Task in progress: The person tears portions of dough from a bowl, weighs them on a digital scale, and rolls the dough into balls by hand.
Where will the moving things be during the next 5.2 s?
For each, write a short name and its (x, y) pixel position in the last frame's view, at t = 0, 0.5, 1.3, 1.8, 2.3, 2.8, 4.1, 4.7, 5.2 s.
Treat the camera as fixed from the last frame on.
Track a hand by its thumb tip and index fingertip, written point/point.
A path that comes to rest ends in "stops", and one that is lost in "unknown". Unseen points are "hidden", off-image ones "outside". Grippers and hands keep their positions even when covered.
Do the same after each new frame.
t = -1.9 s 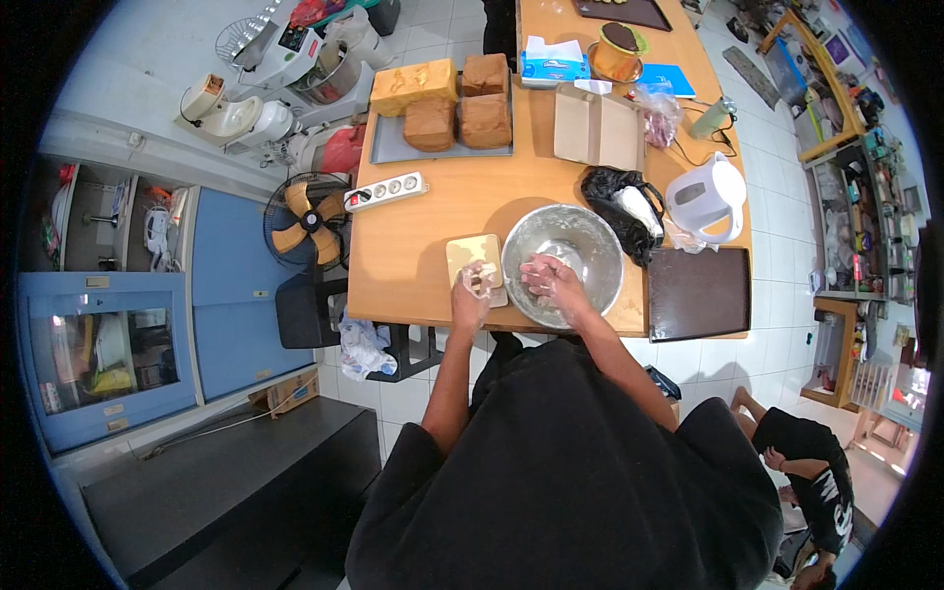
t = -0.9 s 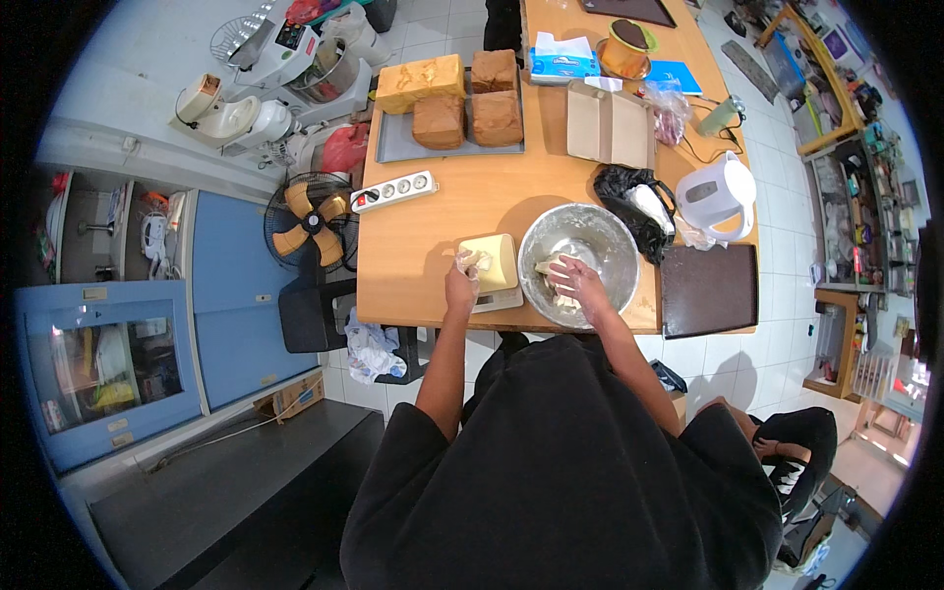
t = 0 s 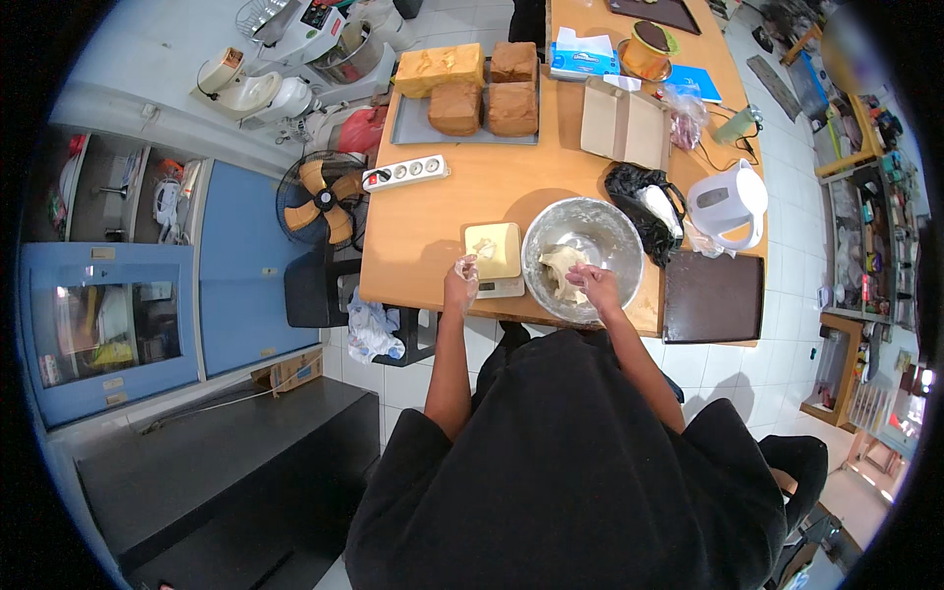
small dough ball: (485, 248) (485, 248) (485, 248) (485, 248) (486, 240) (488, 251) (593, 244) (583, 249) (576, 253)
left hand: (474, 268)/(473, 259) (469, 272)/(468, 264) (472, 272)/(472, 264) (484, 263)/(484, 252) (493, 252)/(488, 239) (504, 269)/(495, 250) (611, 257)/(594, 215) (602, 238)/(589, 204) (584, 243)/(573, 221)
right hand: (580, 264)/(572, 269) (576, 271)/(572, 273) (578, 273)/(573, 272) (576, 270)/(574, 273) (574, 276)/(574, 270) (578, 271)/(579, 268) (622, 217)/(600, 200) (598, 242)/(593, 219) (592, 242)/(567, 242)

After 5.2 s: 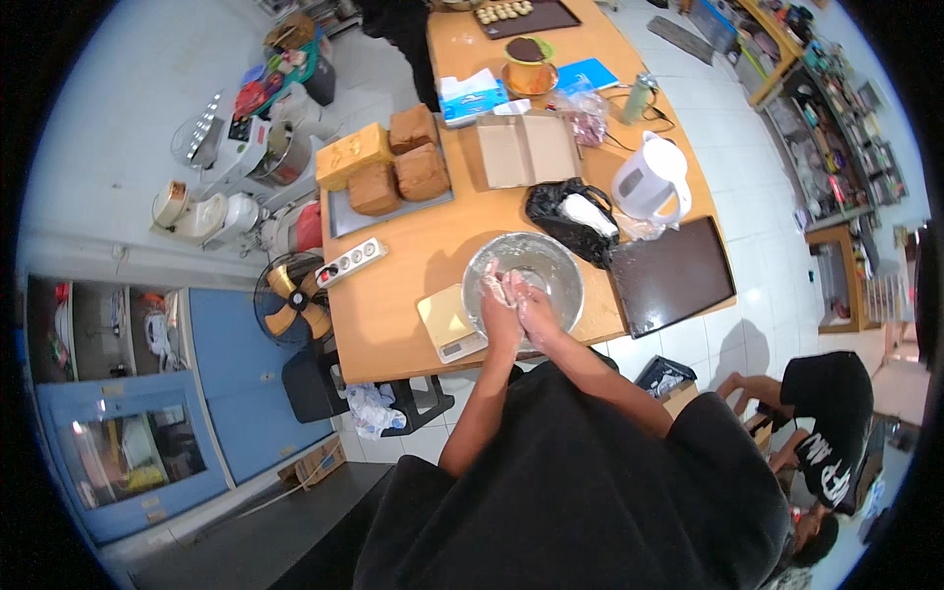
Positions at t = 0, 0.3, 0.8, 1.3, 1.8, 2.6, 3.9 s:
left hand: (511, 279)/(496, 262) (511, 284)/(494, 272) (520, 291)/(502, 275) (503, 271)/(485, 254) (507, 271)/(514, 261) stops
right hand: (514, 276)/(495, 283) (521, 288)/(506, 290) (528, 291)/(515, 287) (516, 271)/(505, 274) (517, 264)/(512, 248) (513, 253)/(498, 244) (514, 265)/(504, 246)

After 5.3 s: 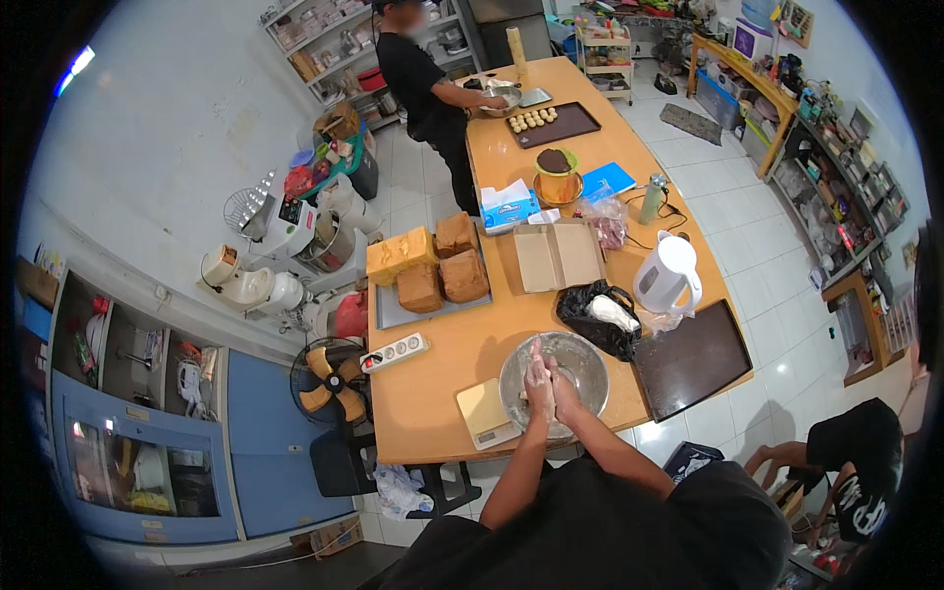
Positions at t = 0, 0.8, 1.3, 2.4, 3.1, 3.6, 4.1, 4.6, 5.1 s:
left hand: (542, 361)/(541, 349) (520, 373)/(519, 364) (555, 371)/(539, 361) (546, 365)/(545, 352) (539, 369)/(542, 357) (535, 368)/(528, 358) (521, 365)/(512, 356) (519, 377)/(518, 358) (484, 390)/(495, 358)
right hand: (551, 360)/(540, 355) (542, 379)/(535, 367) (550, 372)/(544, 371) (563, 349)/(543, 354) (550, 356)/(543, 351) (543, 361)/(530, 358) (545, 365)/(527, 360) (549, 360)/(530, 360) (554, 370)/(536, 357)

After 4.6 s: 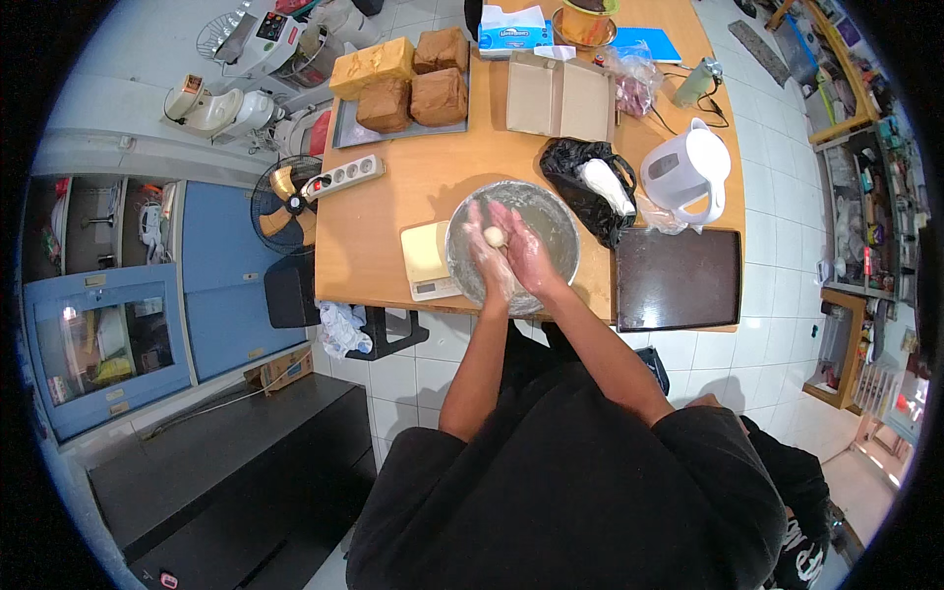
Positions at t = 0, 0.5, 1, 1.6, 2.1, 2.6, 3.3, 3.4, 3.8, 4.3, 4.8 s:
left hand: (469, 229)/(477, 204) (424, 235)/(449, 198) (488, 221)/(486, 214) (501, 225)/(506, 218) (514, 219)/(510, 212) (506, 218)/(509, 211) (481, 213)/(478, 201) (487, 216)/(484, 206) (513, 227)/(489, 204) (532, 246)/(511, 214) (526, 246)/(515, 225)
right hand: (513, 217)/(492, 210) (514, 231)/(499, 209) (497, 229)/(483, 221) (513, 220)/(499, 218) (516, 215)/(500, 217) (513, 215)/(498, 212) (506, 222)/(491, 220) (510, 224)/(497, 212) (508, 223)/(498, 217) (512, 221)/(501, 213) (525, 203)/(507, 205)

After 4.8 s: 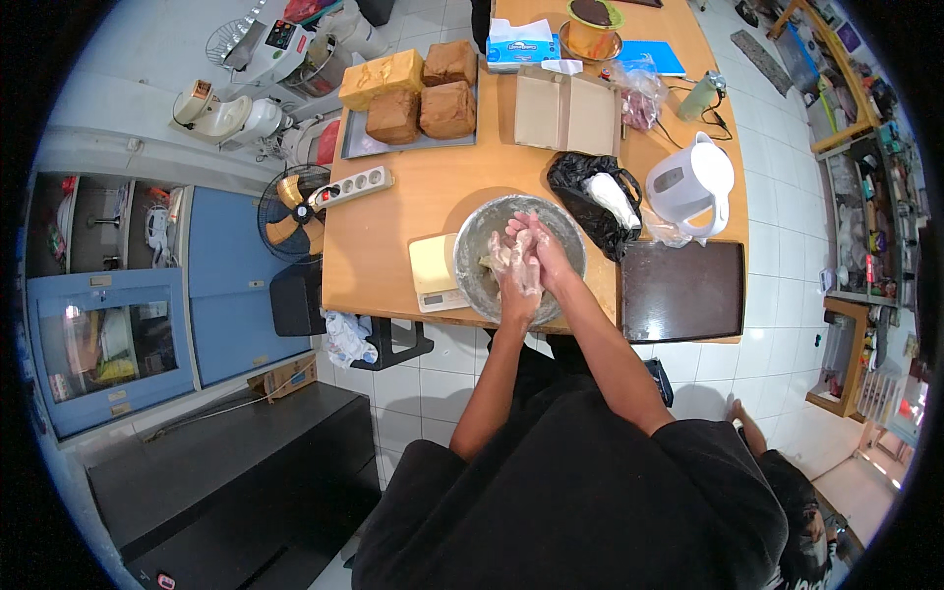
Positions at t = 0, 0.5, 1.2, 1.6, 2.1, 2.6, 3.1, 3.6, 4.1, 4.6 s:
left hand: (531, 259)/(520, 238) (508, 242)/(508, 242) (523, 245)/(514, 230) (523, 253)/(519, 228) (523, 257)/(514, 236) (496, 236)/(501, 230) (526, 269)/(521, 255) (482, 241)/(485, 229) (519, 256)/(508, 234) (506, 249)/(512, 219)
right hand: (530, 217)/(513, 218) (512, 241)/(503, 247) (526, 232)/(515, 235) (513, 235)/(501, 233) (522, 233)/(504, 236) (523, 235)/(507, 227) (524, 228)/(511, 225) (514, 241)/(492, 238) (545, 221)/(515, 219) (548, 222)/(506, 223)

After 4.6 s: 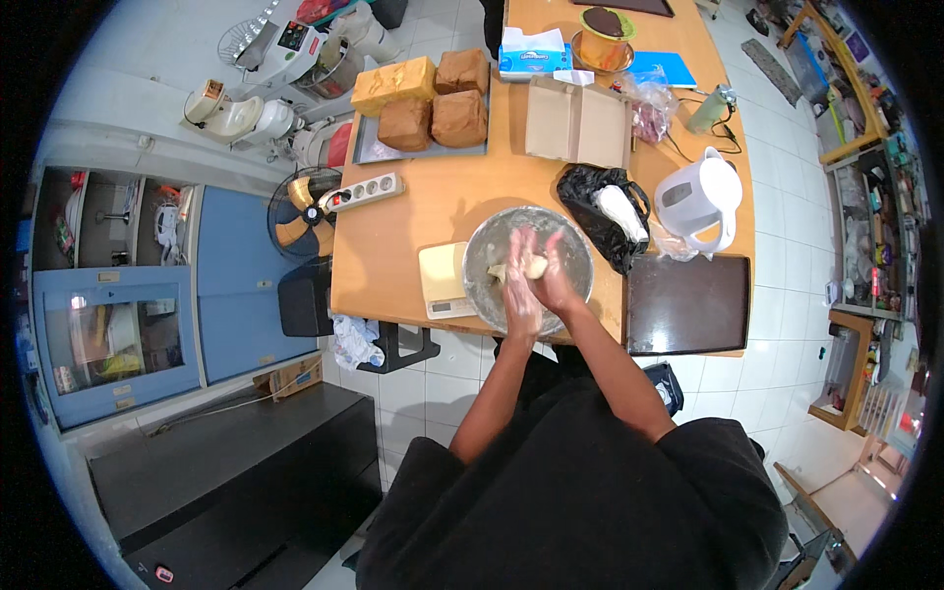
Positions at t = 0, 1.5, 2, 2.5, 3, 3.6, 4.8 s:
small dough ball: (535, 267) hidden hidden (509, 272) (500, 266) (514, 268) hidden
left hand: (516, 262)/(522, 231) (514, 235)/(506, 205) (532, 271)/(532, 237) (492, 244)/(509, 220) (446, 228)/(481, 198) (447, 244)/(476, 195) (526, 278)/(524, 238)
right hand: (558, 235)/(516, 234) (551, 249)/(521, 230) (558, 249)/(530, 233) (530, 251)/(518, 236) (549, 259)/(514, 231) (554, 238)/(518, 215) (538, 241)/(514, 216)

